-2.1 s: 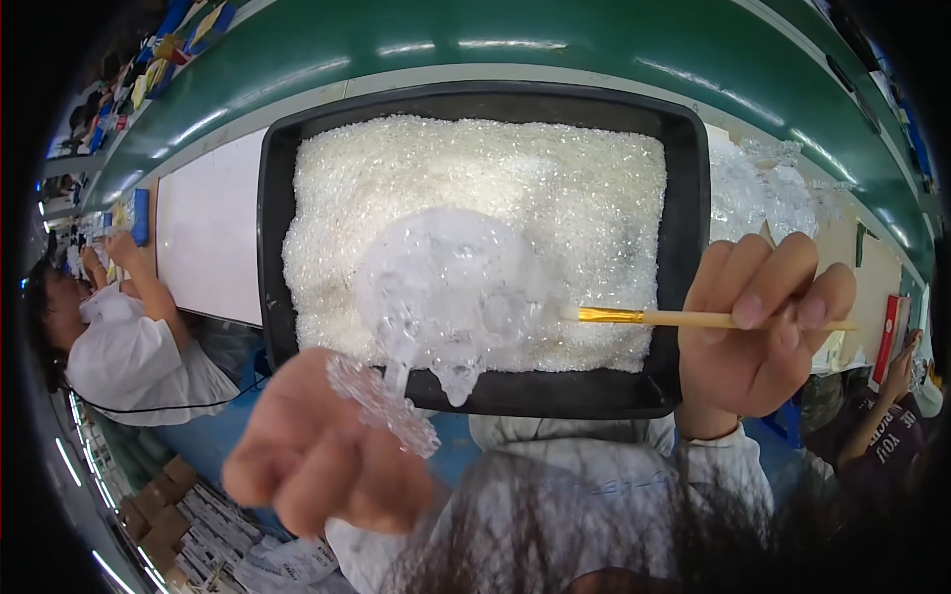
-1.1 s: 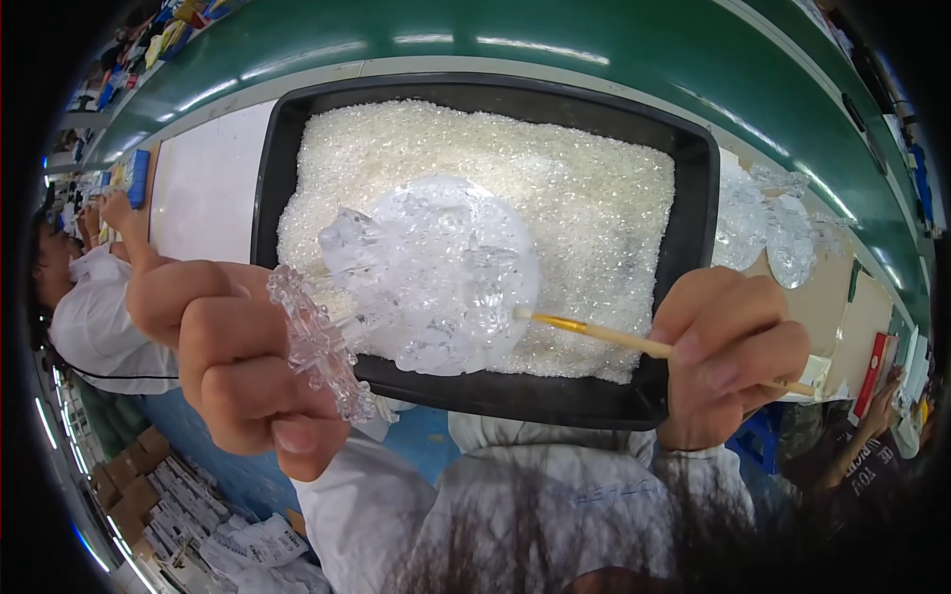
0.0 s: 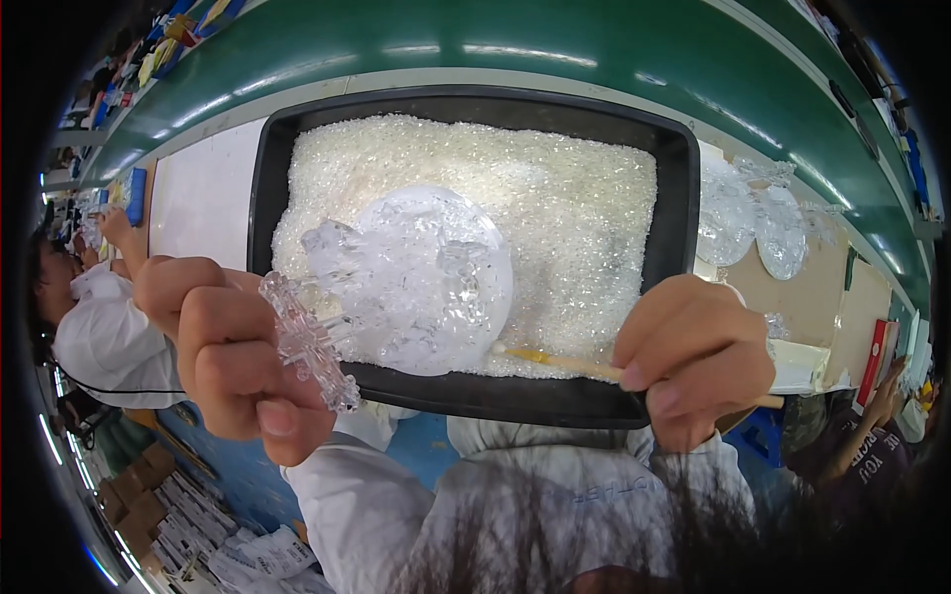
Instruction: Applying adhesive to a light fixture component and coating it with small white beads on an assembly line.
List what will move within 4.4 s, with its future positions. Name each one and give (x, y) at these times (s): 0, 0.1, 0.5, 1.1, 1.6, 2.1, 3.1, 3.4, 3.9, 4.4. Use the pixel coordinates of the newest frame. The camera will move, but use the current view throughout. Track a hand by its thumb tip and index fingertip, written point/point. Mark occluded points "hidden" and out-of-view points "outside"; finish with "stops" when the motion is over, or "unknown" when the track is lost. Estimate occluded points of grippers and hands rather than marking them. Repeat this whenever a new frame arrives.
wooden paintbrush with gold ferrule: (624, 376) (624, 377) (642, 344) (645, 350) (636, 323) (636, 334) (646, 294) (641, 239) (663, 304) (702, 274)
clear plastic figurine on round base: (409, 285) (410, 284) (407, 286) (418, 281) (426, 278) (427, 294) (414, 286) (415, 299) (447, 343) (499, 231)
left hand: (290, 392)/(274, 349) (291, 390)/(275, 347) (291, 390)/(277, 348) (294, 388)/(277, 339) (289, 406)/(280, 361) (280, 429)/(268, 384) (314, 413)/(294, 366) (272, 407)/(275, 354) (289, 102)/(306, 167) (370, 91)/(475, 121)
right hand: (652, 402)/(652, 395) (644, 406)/(644, 393) (659, 380)/(665, 363) (658, 364)/(660, 354) (634, 343)/(648, 331) (644, 359)/(654, 347) (700, 317)/(693, 298) (655, 298)/(643, 293) (542, 361)/(631, 340) (636, 256)/(677, 279)

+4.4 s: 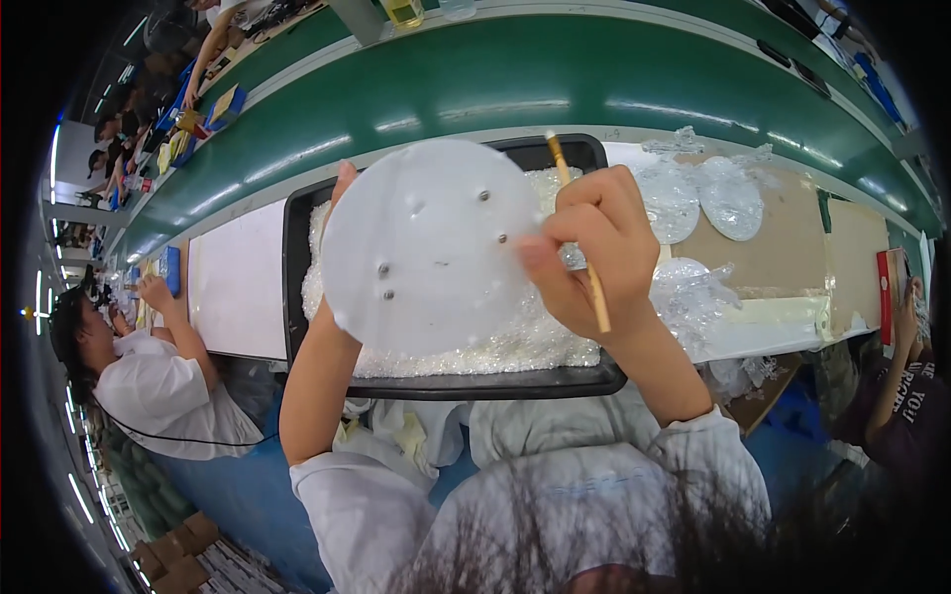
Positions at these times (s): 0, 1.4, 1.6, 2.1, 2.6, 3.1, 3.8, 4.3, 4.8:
wooden paintbrush with gold ferrule: (580, 230) (592, 193) (584, 206) (621, 212) (714, 185) (562, 191) (607, 128) (438, 167) (407, 169)
clear plastic figurine on round base: (434, 245) (428, 197) (424, 202) (407, 188) (417, 190) (411, 228) (415, 242) (417, 250) (411, 245)
left hand: (343, 174)/(414, 179) (407, 197)/(403, 142) (370, 183)/(392, 148) (379, 185)/(403, 143) (370, 186)/(395, 148) (380, 203)/(407, 158) unknown
right hand: (519, 232)/(562, 241) (556, 216)/(484, 177) (566, 222)/(494, 187) (579, 250)/(523, 218) (598, 219)/(532, 188) (583, 187)/(481, 183) (536, 182)/(410, 195) (425, 235)/(359, 259) (418, 286)/(361, 315)

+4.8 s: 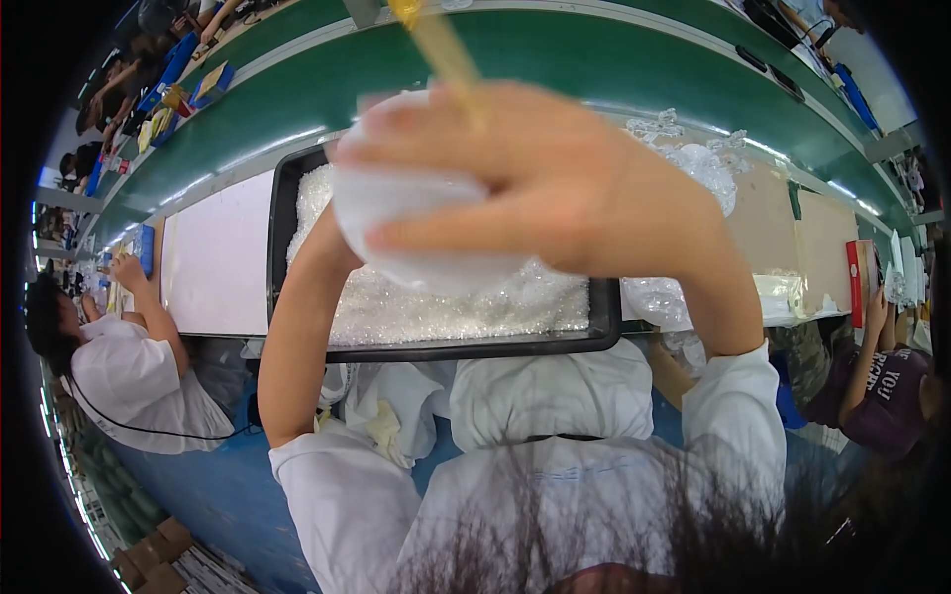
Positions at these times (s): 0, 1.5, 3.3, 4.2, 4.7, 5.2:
wooden paintbrush with gold ferrule: (464, 92) hidden (481, 128) (624, 172) (609, 159) (670, 149)
clear plastic figurine on round base: (423, 193) (474, 188) (420, 181) (490, 227) (498, 215) (561, 204)
left hand: (401, 180)/(452, 159) (401, 142)/(433, 156) (394, 152)/(418, 124) (389, 161)/(410, 211) (380, 162)/(414, 214) (351, 154)/(425, 178)
right hand: (455, 204)/(396, 226) (553, 123)/(479, 80) (432, 276)/(386, 237) (544, 242)/(560, 149) (494, 320)/(551, 124) (621, 299)/(631, 126)

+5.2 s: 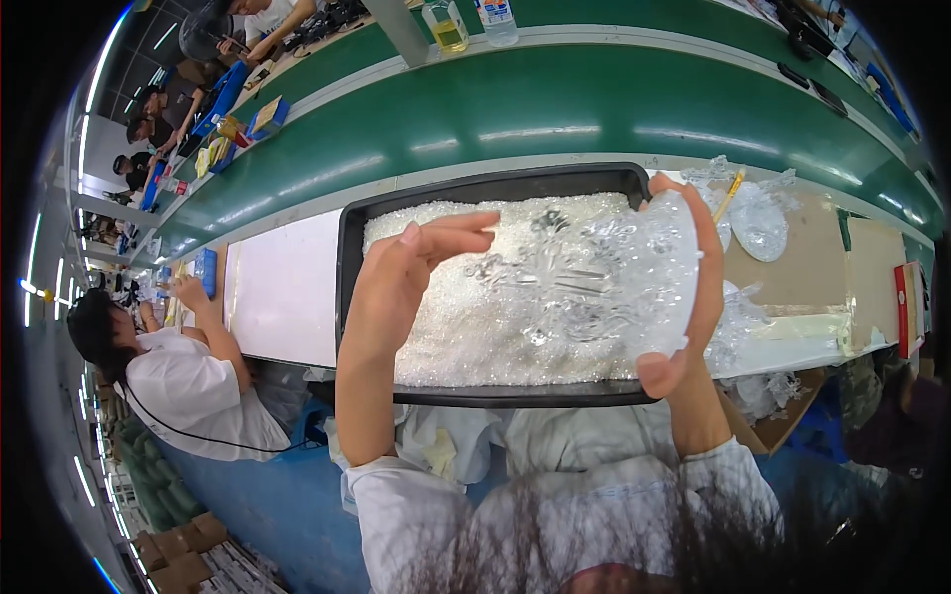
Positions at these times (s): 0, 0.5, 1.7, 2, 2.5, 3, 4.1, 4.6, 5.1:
wooden paintbrush with gold ferrule: (715, 220) (728, 206) (696, 219) (693, 217) (702, 224) (739, 280) (712, 277) (728, 288) (736, 296)
clear plastic figurine on round base: (612, 278) (630, 269) (586, 284) (587, 285) (590, 277) (553, 229) (578, 262) (580, 257) (575, 267)
left hand: (414, 225)/(485, 244) (455, 247)/(461, 192) (500, 313)/(498, 275) (509, 324)/(494, 292) (500, 314)/(484, 290) (500, 345)/(498, 315) (516, 372)/(514, 358) (531, 369)/(525, 350) (526, 366)/(512, 354)
right hand: (660, 377)/(679, 186) (684, 347)/(696, 189) (611, 349)/(648, 200) (606, 359)/(644, 204) (629, 377)/(655, 200) (697, 378)/(687, 360) (713, 393)/(691, 372) (701, 412)/(695, 379) (691, 404)/(726, 387)

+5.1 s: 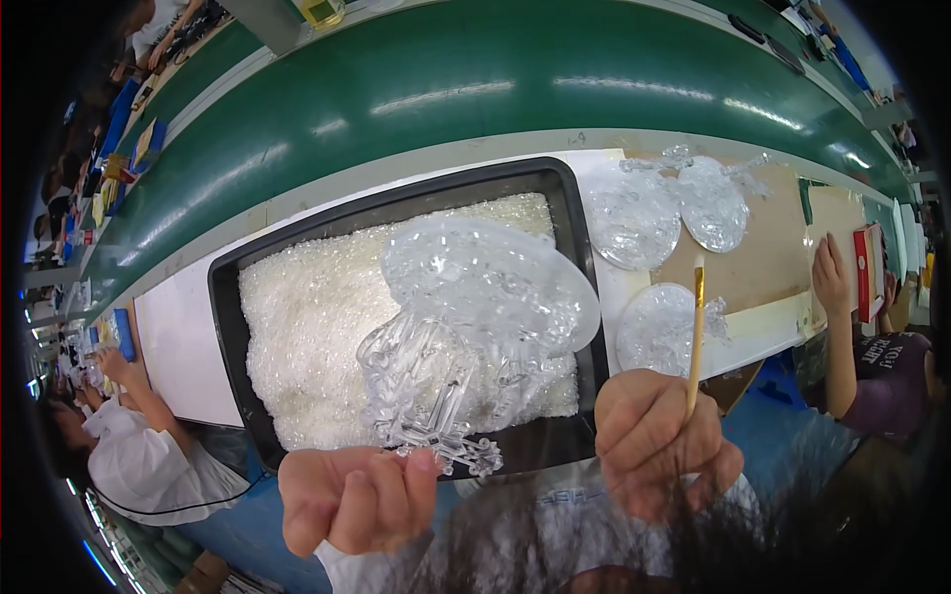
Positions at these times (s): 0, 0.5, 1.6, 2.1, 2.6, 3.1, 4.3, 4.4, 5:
wooden paintbrush with gold ferrule: (694, 371) (661, 372) (646, 363) (648, 359) (650, 362) (629, 348) (571, 371) (553, 373) (532, 390)
clear plastic figurine on round base: (475, 319) (468, 319) (461, 340) (459, 325) (470, 317) (481, 324) (595, 58) stops
clear plastic figurine on round base: (633, 217) (633, 217) (633, 217) (633, 217) (633, 217) (633, 217) (633, 217) (633, 217) (482, 26)
left hand: (430, 460)/(411, 450) (406, 445)/(401, 442) (434, 446)/(397, 442) (415, 455)/(399, 440) (429, 453)/(420, 452) (405, 447)/(408, 447) (606, 117)/(619, 73) (629, 140)/(637, 96) outside
right hand: (623, 517)/(670, 494) (641, 530)/(661, 503) (694, 499)/(655, 490) (696, 497)/(662, 484) (656, 490)/(669, 468) (640, 471)/(643, 458) (544, 458)/(548, 463) (528, 458)/(534, 462) (518, 453)/(535, 459)

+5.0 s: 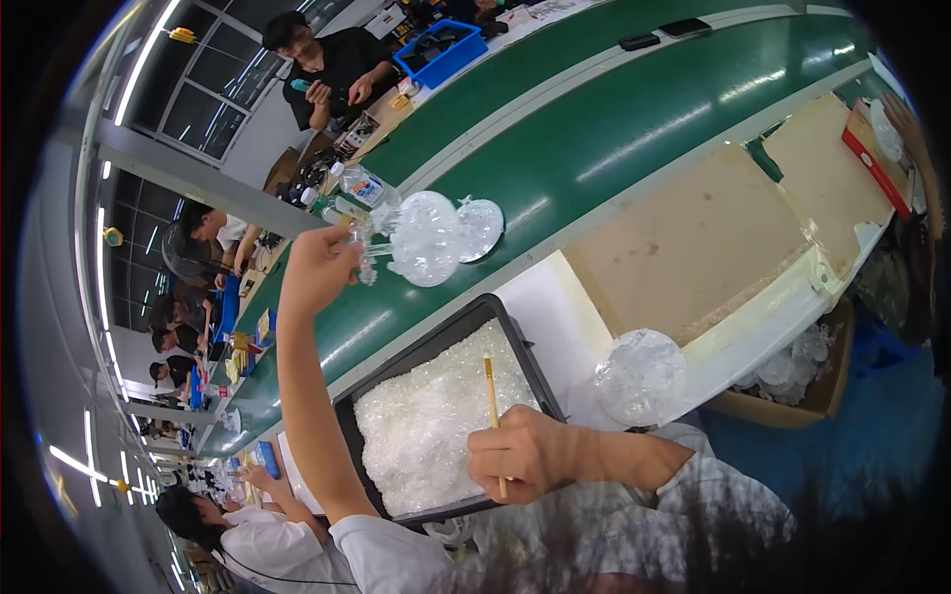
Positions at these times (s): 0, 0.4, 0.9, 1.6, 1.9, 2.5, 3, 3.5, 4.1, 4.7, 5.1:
wooden paintbrush with gold ferrule: (495, 426) (513, 421) (533, 409) (506, 412) (497, 422) (483, 441) (493, 412) (516, 432) (532, 412) (559, 402) (574, 404)
clear plastic figurine on round base: (416, 238) (320, 317) (303, 350) (316, 337) stops
clear plastic figurine on round base: (640, 377) (640, 377) (640, 377) (640, 377) (640, 377) (651, 381) (530, 282) (270, 361) (256, 392) (266, 379) (262, 382)
left hand: (368, 236)/(369, 225) (287, 305)/(289, 306) (277, 351)/(282, 356) (295, 330)/(286, 323) (526, 372)/(559, 325) (604, 363)/(607, 350) (429, 309)/(437, 296) (234, 384)/(229, 377) (243, 397)/(243, 400) (258, 382)/(260, 386) (255, 387)/(256, 390)
right hand: (496, 469)/(501, 470) (507, 468)/(508, 469) (525, 470)/(522, 472) (501, 479)/(509, 476) (489, 475)/(495, 469) (483, 481)/(483, 472) (485, 487)/(492, 477) (509, 480)/(516, 478) (508, 488)/(528, 474) (510, 494)/(521, 473) (526, 492)/(532, 468)

